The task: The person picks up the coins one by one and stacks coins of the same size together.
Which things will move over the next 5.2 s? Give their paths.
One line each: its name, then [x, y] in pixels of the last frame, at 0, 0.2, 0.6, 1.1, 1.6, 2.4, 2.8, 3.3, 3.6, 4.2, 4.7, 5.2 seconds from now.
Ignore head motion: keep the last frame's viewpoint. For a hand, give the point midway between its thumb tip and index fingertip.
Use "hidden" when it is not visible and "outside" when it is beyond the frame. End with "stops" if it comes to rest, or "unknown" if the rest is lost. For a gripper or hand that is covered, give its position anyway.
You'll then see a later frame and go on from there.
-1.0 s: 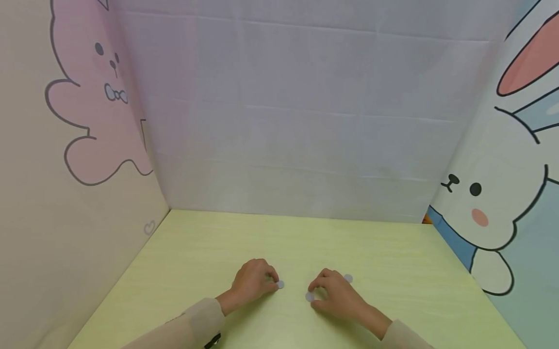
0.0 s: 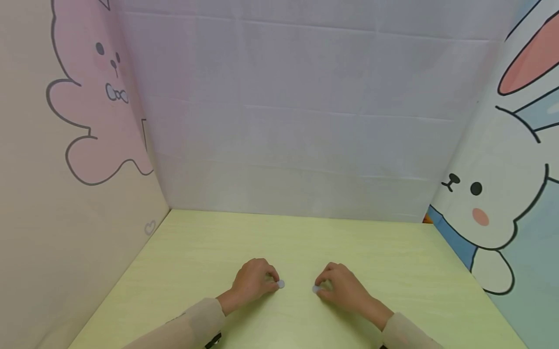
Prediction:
small silver coin: [316, 289] [320, 286] [326, 285] [329, 285] stops
left hand: [278, 287] [279, 287] [278, 286] [278, 286] [278, 286] [299, 281] [313, 285] [323, 287] [325, 287] stops
right hand: [314, 290] [318, 286] [324, 285] [327, 285] [328, 285] [329, 285] [330, 286] [330, 287] [331, 287] [330, 287] [336, 281] [349, 271]

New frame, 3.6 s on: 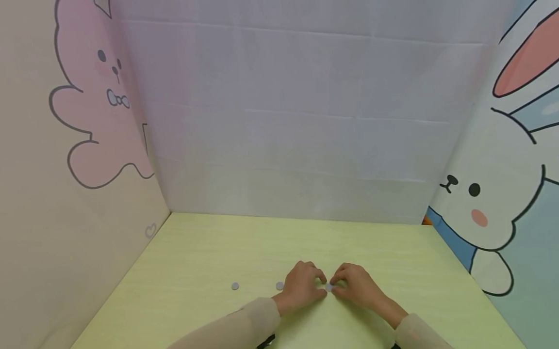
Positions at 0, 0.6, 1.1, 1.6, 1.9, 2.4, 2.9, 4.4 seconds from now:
small silver coin: hidden hidden hidden [352, 278] [352, 278] [352, 278] [352, 279] [335, 285]
right hand: [330, 288] [329, 288] [335, 283] [348, 273] [351, 274] [351, 280] [350, 280] [334, 286]

